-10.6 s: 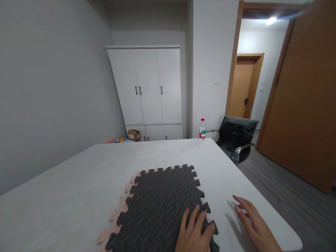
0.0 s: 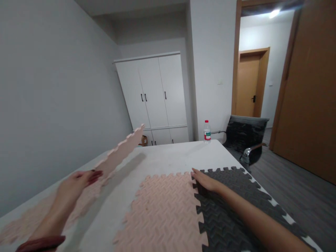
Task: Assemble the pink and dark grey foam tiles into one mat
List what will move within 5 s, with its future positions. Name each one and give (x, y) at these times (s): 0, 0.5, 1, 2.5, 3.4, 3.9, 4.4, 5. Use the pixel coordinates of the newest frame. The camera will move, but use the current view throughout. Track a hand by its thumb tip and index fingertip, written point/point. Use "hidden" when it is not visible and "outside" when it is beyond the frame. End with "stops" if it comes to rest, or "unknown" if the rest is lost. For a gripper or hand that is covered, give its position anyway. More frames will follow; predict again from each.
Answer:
pink foam tile: (113, 160) (209, 154) stops
pink foam tile: (34, 217) (34, 217) (34, 217) (34, 217) (34, 217) (88, 175) (115, 153) (170, 159)
left hand: (99, 166)/(93, 175) (194, 163)/(193, 164) (196, 169)/(194, 167) (210, 171)/(210, 164) unknown
right hand: (192, 172)/(192, 169) (235, 150)/(236, 151) (232, 162)/(233, 160) (215, 166)/(225, 157) stops

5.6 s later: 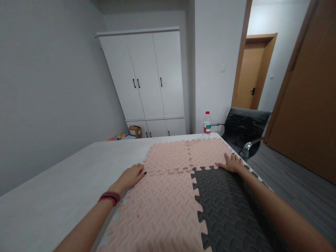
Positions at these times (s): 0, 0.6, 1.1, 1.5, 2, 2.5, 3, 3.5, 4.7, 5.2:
left hand: (145, 172)/(142, 174) (168, 166)/(167, 158) (170, 168)/(167, 158) stops

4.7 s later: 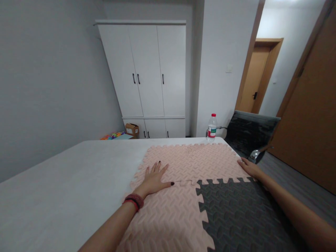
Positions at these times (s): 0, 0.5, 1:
left hand: (173, 184)/(168, 165) (186, 170)/(178, 160) (203, 173)/(199, 162)

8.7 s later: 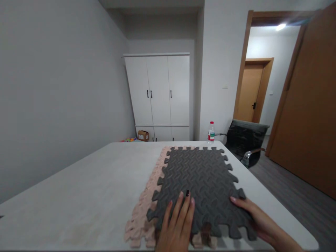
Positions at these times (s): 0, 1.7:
dark grey foam tile: (198, 185) (174, 193)
right hand: (232, 198)/(223, 196) (184, 162)/(176, 159)

